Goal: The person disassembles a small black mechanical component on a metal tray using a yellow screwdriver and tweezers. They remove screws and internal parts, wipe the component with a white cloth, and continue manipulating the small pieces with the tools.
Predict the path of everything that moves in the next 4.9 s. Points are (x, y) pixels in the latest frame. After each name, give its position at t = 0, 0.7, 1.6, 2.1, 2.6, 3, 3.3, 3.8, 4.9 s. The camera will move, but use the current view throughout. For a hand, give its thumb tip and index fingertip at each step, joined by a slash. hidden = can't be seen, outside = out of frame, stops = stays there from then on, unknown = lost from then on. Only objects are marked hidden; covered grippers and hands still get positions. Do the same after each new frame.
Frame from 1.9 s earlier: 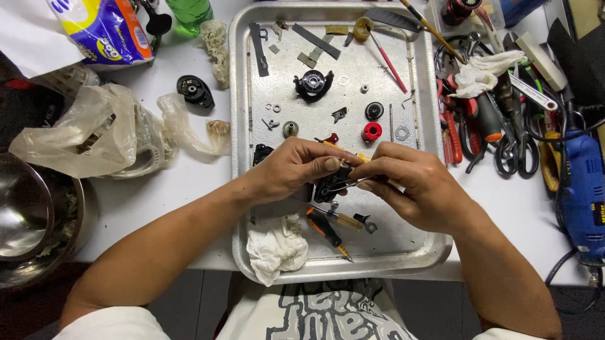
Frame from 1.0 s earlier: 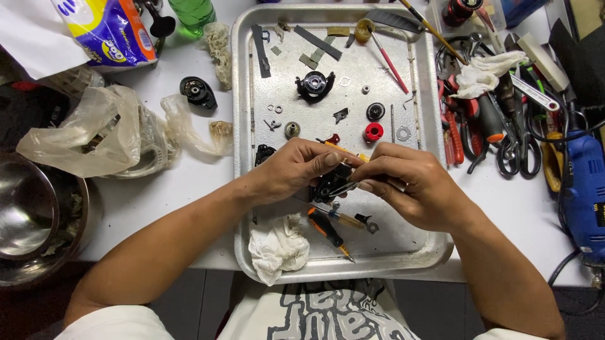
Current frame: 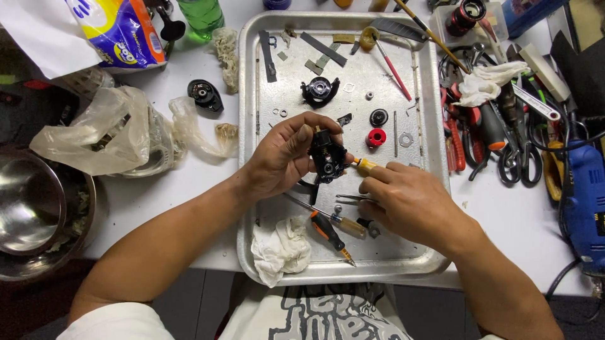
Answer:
black fishing reel body: (326, 156) (330, 190) (332, 181) (338, 187) (338, 189) (338, 197) (339, 191) (338, 195) (338, 197)
left hand: (309, 127)/(337, 127) (350, 179)/(352, 178) (355, 201)/(359, 176) (352, 212)/(361, 183) (352, 210)/(358, 183) (354, 220)/(356, 191) (347, 201)/(355, 190) (345, 204)/(352, 191) (351, 215)/(356, 190)
right hand: (367, 206)/(370, 196) (361, 180)/(354, 173) (356, 191)/(354, 186) (351, 197)/(355, 196) (353, 197)/(358, 196) (354, 206)/(362, 200) (350, 207)/(361, 210) (350, 206)/(360, 212) (356, 198)/(360, 204)

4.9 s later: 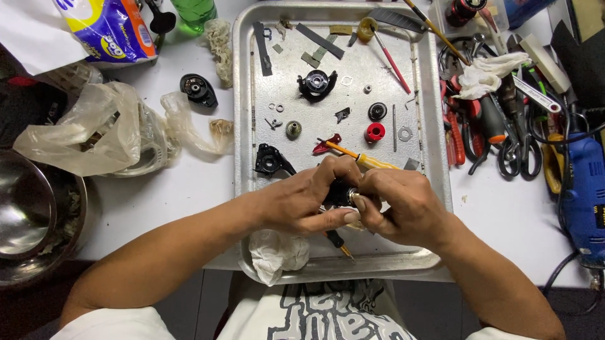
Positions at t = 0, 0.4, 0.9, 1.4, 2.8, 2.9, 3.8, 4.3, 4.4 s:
black fishing reel body: (338, 194) (341, 193) (343, 193) (341, 196) (336, 189) (334, 189) (328, 178) (318, 153) (317, 151)
small silver ring bearing: (352, 196) (354, 197) (354, 198) (355, 197) hidden hidden hidden (330, 145) (329, 144)
left hand: (351, 213)/(356, 186) (351, 207)/(360, 185) (349, 210)/(361, 187) (351, 211)/(357, 185) (343, 194)/(352, 187) (343, 194)/(349, 184) (351, 185)/(358, 173) (329, 150)/(341, 139) (328, 150)/(340, 137)
right hand: (357, 195)/(361, 201) (366, 196)/(361, 200) (366, 206)/(362, 197) (363, 201)/(363, 195) (349, 197)/(350, 201) (350, 195)/(348, 199) (354, 186)/(353, 186) (361, 178)/(368, 171) (358, 195)/(365, 187)

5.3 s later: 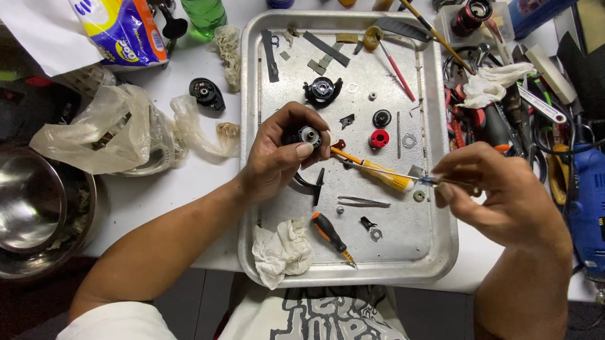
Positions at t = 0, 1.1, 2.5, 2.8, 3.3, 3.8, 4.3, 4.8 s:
black fishing reel body: (303, 141) (315, 149) (310, 137) (310, 139) (305, 140) (312, 145) (313, 136) (313, 144)
clear-handled screwdriver: (425, 180) (414, 175) (387, 171) (387, 172) (369, 176) (380, 174) (366, 178) (390, 170)
small silver ring bearing: (309, 136) (327, 149) (313, 128) (314, 130) (307, 127) (316, 133) (316, 126) (318, 133)
left hand: (308, 150)/(319, 129) (330, 159)/(339, 143) (310, 137)/(324, 121) (308, 135)/(325, 128) (300, 129)/(323, 118) (309, 139)/(327, 130) (313, 136)/(323, 119) (310, 139)/(323, 125)
right hand: (440, 194)/(438, 172) (432, 186)/(416, 178) (417, 181)/(397, 176) (419, 182)/(398, 176) (389, 194)/(380, 184) (408, 178)/(399, 176) (388, 192)/(377, 180) (418, 185)/(410, 172)

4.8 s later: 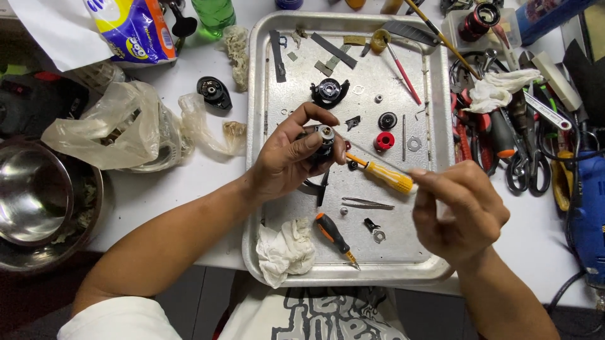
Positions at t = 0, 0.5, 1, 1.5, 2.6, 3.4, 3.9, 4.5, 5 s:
black fishing reel body: (320, 144) (328, 167) (340, 187) (338, 187) (338, 184) (338, 187) (338, 186) (335, 179) (332, 178)
clear-handled screwdriver: (405, 171) (434, 144) (379, 193) (380, 194) (375, 205) (372, 207) (372, 194) (380, 175) (419, 147)
small silver ring bearing: (326, 133) (337, 166) hidden hidden (358, 187) (358, 191) (358, 196) (369, 185) (402, 159)
left hand: (318, 140)/(331, 126) (328, 180)/(337, 159) (360, 206)/(365, 181) (354, 204)/(357, 176) (351, 197)/(353, 173) (358, 199)/(367, 179) (356, 198)/(374, 180) (352, 193)/(365, 175) (345, 191)/(358, 173)
right hand: (424, 187)/(417, 174) (441, 156)/(430, 143) (369, 196)/(366, 187) (359, 198)/(363, 178) (362, 195)/(361, 182) (363, 201)/(361, 187) (361, 197)/(365, 185) (369, 194)/(376, 182) (399, 164)/(409, 154)

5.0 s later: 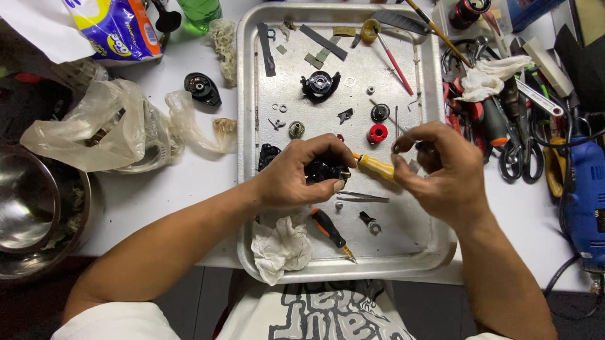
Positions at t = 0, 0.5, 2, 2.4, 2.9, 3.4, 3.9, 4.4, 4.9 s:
black fishing reel body: (325, 172) (313, 155) (309, 163) (308, 165) (305, 166) (328, 164) (324, 158) (329, 157) (330, 158)
clear-handled screwdriver: (412, 138) (404, 128) (382, 140) (389, 130) (391, 139) (392, 138) (383, 171) (389, 175) (384, 174)
small silver ring bearing: (395, 150) (390, 137) (356, 136) stops
left hand: (338, 185)/(351, 166) (317, 164)/(337, 141) (315, 176)/(335, 161) (320, 185)/(335, 171) (321, 185)/(332, 173) (340, 180)/(348, 155) (324, 161)/(342, 155) (339, 170)/(348, 158) (341, 171)/(348, 164)
right hand: (393, 156)/(402, 145) (387, 141)/(397, 130) (381, 140)/(363, 136) (393, 133)/(377, 132) (401, 143)/(386, 136) (393, 149)/(385, 133) (392, 170)/(385, 159) (381, 173)/(389, 165) (378, 176)/(379, 166)

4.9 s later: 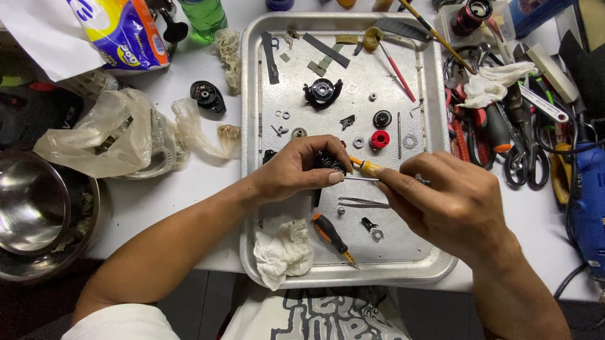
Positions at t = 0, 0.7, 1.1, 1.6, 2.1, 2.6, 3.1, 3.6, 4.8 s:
black fishing reel body: (330, 164) (326, 161) (326, 158) (326, 158) (334, 172) (336, 172) (335, 175) (336, 181) (340, 170)
clear-handled screwdriver: (383, 180) (375, 171) (381, 170) (392, 158) (379, 179) (369, 182) (365, 180) (360, 187) (370, 182)
left hand: (341, 177)/(348, 170) (331, 169)/(342, 162) (329, 164)/(342, 158) (329, 162)/(343, 157) (350, 193)/(355, 166) (355, 193)/(358, 168) (354, 193)/(359, 168) (355, 198)/(364, 177) (351, 197)/(356, 161)
right hand: (377, 182)/(378, 173) (375, 176)/(376, 165) (383, 172)/(384, 162) (397, 160)/(394, 153) (359, 181)/(359, 168) (360, 179)/(357, 172) (362, 178)/(359, 177) (357, 187)/(364, 191) (360, 185)/(356, 177)

